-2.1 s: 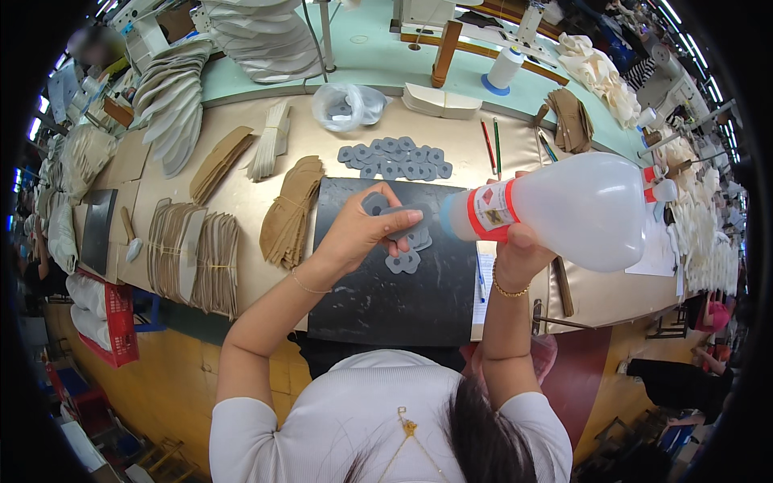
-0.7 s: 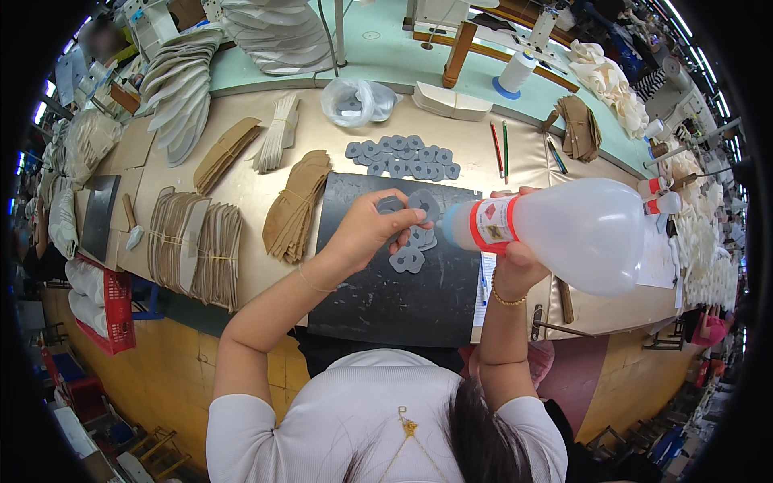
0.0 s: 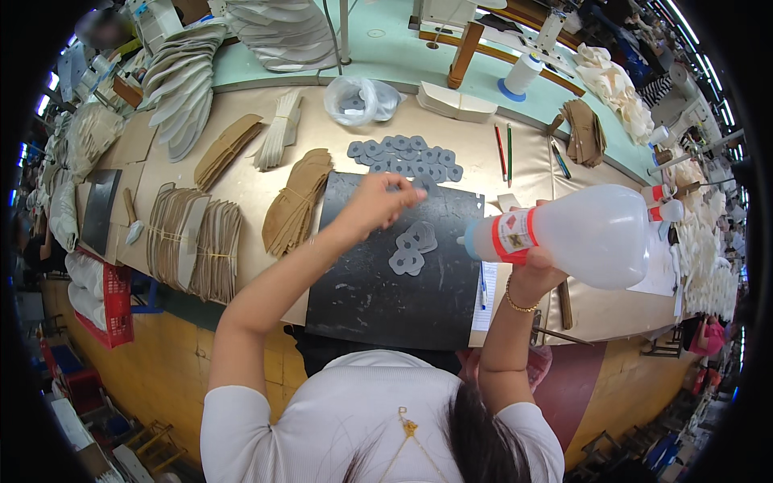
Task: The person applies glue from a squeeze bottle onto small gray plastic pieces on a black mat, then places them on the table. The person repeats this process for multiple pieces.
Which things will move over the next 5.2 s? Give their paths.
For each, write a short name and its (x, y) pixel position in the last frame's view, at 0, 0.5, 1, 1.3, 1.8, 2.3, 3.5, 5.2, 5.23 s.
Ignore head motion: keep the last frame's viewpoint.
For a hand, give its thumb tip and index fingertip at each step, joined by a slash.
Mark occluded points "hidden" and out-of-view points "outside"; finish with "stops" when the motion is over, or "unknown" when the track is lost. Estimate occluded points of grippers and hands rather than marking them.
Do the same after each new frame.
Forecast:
glue squeeze bottle with red label: (562, 235) (573, 240) (556, 216) (552, 207) (567, 225) (536, 229) (556, 199) (535, 250) (535, 249)
small gray plastic piece: (420, 187) (380, 135) stops
small gray plastic piece: hidden hidden (402, 193) (425, 214) (425, 215) (420, 202) (300, 134) (402, 231) (401, 232)
small gray plastic piece: hidden hidden hidden (397, 208) (394, 209) (394, 205) hidden (377, 224) (377, 224)
left hand: (422, 193)/(408, 203) (370, 131)/(363, 132) (404, 190)/(400, 190) (427, 214)/(416, 214) (421, 211)/(409, 212) (422, 205)/(406, 210) (306, 138)/(308, 136) (410, 225)/(403, 226) (411, 225)/(403, 226)
right hand: (528, 252)/(579, 205) (540, 254)/(578, 209) (522, 237)/(562, 178) (507, 227)/(563, 170) (524, 241)/(568, 181) (486, 250)/(535, 182) (555, 221)/(544, 170) (491, 289)/(526, 194) (489, 291)/(523, 197)

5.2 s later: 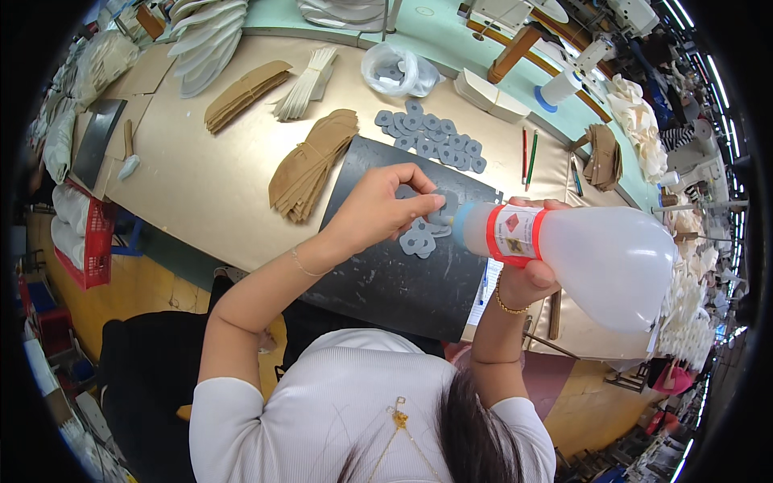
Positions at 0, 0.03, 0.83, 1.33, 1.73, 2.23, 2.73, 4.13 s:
glue squeeze bottle with red label: (570, 251) (570, 251) (568, 244) (576, 236) (593, 231) (592, 233) (578, 248) (573, 265)
small gray plastic piece: (444, 205) (444, 205) (399, 120) (403, 107) stops
small gray plastic piece: (407, 193) (407, 193) (405, 154) (403, 135) (446, 188) (456, 207) (457, 199) hidden
left hand: (443, 201)/(432, 201) (444, 201)/(433, 201) (401, 111)/(396, 111) (402, 139)/(407, 116) (445, 189)/(440, 185) (456, 207)/(455, 202) (457, 195)/(451, 195) (414, 248)/(438, 212)
right hand: (529, 281)/(566, 198) (525, 282)/(563, 199) (549, 272)/(566, 205) (554, 263)/(578, 198) (567, 250)/(604, 189) (553, 238)/(602, 192) (546, 270)/(582, 198) (569, 284)/(576, 238)

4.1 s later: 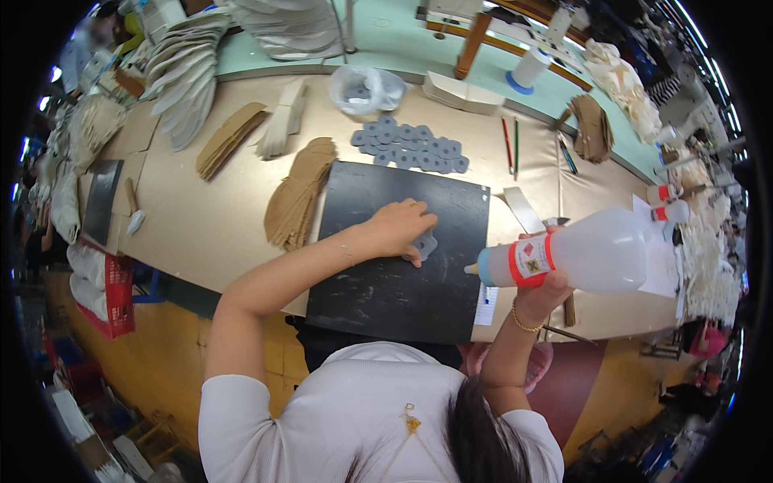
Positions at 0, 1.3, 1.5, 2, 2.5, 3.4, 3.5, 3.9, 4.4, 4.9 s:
glue squeeze bottle with red label: (565, 256) (436, 231) (442, 225) (460, 215) (481, 214) (489, 217) (494, 215) (515, 209) (541, 201) (548, 201)
bunch of gray plastic pieces: (422, 245) (388, 217) (383, 212) (378, 222) (379, 230) (374, 225) (377, 227) (379, 236) (388, 243) (391, 246)
left hand: (412, 263)/(430, 224) (389, 237)/(390, 223) (392, 233)/(392, 218) (392, 211)/(392, 211) (386, 212)/(387, 199) (368, 213)/(390, 196) (373, 218)/(392, 200) (379, 224)/(395, 211) (397, 235)/(402, 224) (400, 238)/(412, 230)
right hand: (560, 277)/(567, 226) (458, 222)/(419, 204) (461, 216)/(423, 199) (484, 205)/(440, 190) (505, 206)/(465, 199) (514, 214)/(476, 202) (518, 213)/(479, 201) (549, 214)/(500, 189) (579, 221)/(523, 177) (583, 219)/(530, 180)

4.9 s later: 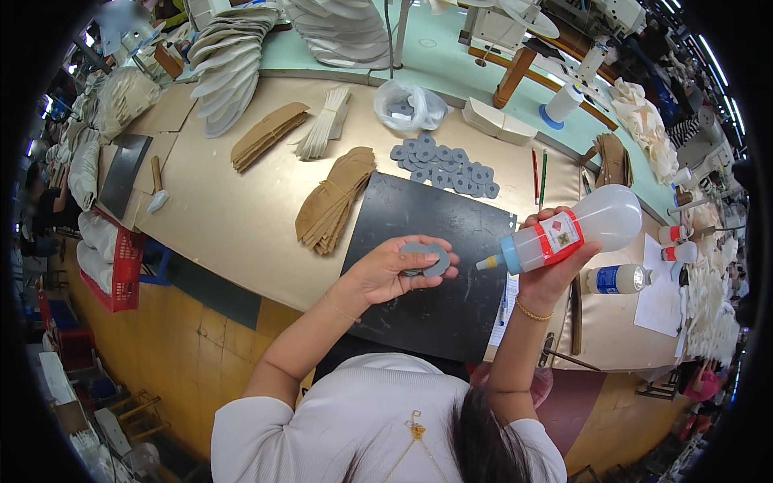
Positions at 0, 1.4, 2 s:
glue squeeze bottle with red label: (572, 231) (577, 251) (566, 263)
bunch of gray plastic pieces: (424, 260) (429, 247) (436, 245)
left hand: (435, 253)/(444, 247) (447, 254)/(448, 251) (454, 246)/(453, 244)
right hand: (602, 250)/(558, 210) (560, 282)/(569, 203) (545, 291)/(567, 229)

